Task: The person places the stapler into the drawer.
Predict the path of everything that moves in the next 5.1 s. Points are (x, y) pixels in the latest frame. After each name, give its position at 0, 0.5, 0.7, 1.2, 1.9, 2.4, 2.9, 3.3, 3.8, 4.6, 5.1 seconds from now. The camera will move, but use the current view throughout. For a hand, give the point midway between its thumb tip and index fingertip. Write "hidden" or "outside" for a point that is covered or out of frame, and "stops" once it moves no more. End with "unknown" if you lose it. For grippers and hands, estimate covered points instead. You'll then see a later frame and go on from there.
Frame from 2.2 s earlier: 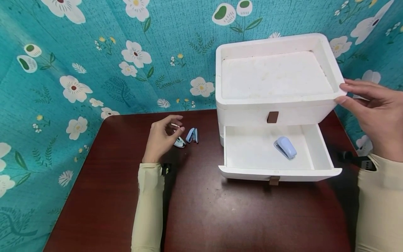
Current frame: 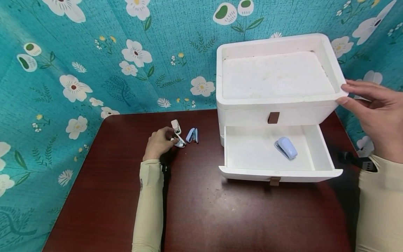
small white stapler: (179, 142) (179, 142) (178, 142) (177, 141) (176, 142) (176, 141) (176, 141) (177, 138) (178, 134) (187, 134) (199, 129)
left hand: (179, 135) (180, 137) (180, 137) (180, 136) (179, 137) (179, 140) (178, 140) (180, 135) (183, 132) (191, 131) (205, 126)

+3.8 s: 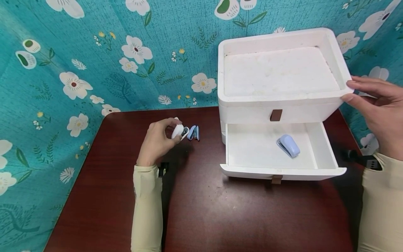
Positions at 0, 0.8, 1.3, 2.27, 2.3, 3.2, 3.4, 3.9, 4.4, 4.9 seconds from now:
small white stapler: (179, 132) (188, 132) (201, 127) (247, 126) (248, 126) (277, 131) (279, 133) (281, 137) (283, 142) (283, 148)
left hand: (184, 130) (192, 129) (206, 124) (253, 124) (254, 124) (282, 130) (286, 132) (284, 137) (283, 137) (287, 142)

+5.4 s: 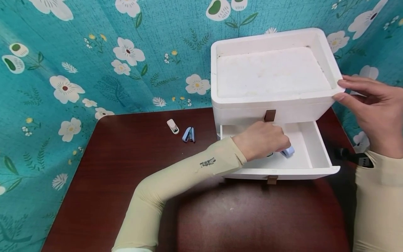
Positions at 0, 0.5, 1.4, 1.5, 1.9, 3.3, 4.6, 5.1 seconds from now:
small white stapler: (270, 154) (269, 155) (263, 151) (262, 151) (259, 149) stops
left hand: (278, 148) (277, 149) (280, 145) (281, 145) (289, 143) (247, 134) (224, 156) (222, 162)
right hand: (345, 84) (344, 85) (344, 85) (343, 85) (344, 85) (345, 85) (346, 91) (341, 107)

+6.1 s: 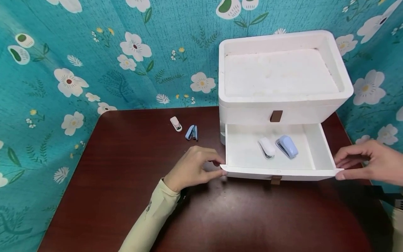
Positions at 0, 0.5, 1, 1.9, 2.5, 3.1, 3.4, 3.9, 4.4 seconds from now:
white drawer with brown tab: (278, 159) (277, 158) (274, 146) (270, 132) stops
left hand: (229, 170) (229, 167) (228, 149) (226, 125) (225, 123) (223, 127) (222, 132) (225, 143) (234, 147)
right hand: (338, 171) (336, 173) (332, 150) (325, 125) (325, 123) (334, 117) (345, 109) (355, 90) (344, 86)

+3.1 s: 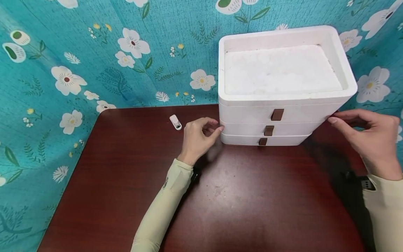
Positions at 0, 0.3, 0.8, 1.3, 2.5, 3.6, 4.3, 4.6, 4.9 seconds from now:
left hand: (223, 126) (222, 130) (225, 141) (235, 146) (260, 148) (268, 150) stops
right hand: (337, 116) (349, 107) (359, 88) (348, 84) stops

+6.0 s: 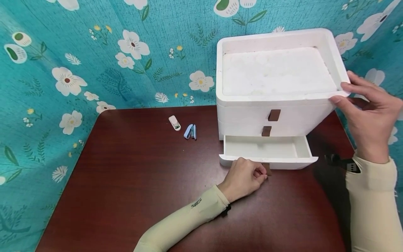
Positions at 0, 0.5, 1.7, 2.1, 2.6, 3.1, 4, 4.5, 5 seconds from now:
white drawer with brown tab: (266, 155) (267, 158) (268, 164) stops
left hand: (269, 176) (269, 184) (271, 195) (272, 196) (269, 186) (256, 167) (208, 129) (196, 122) (193, 122)

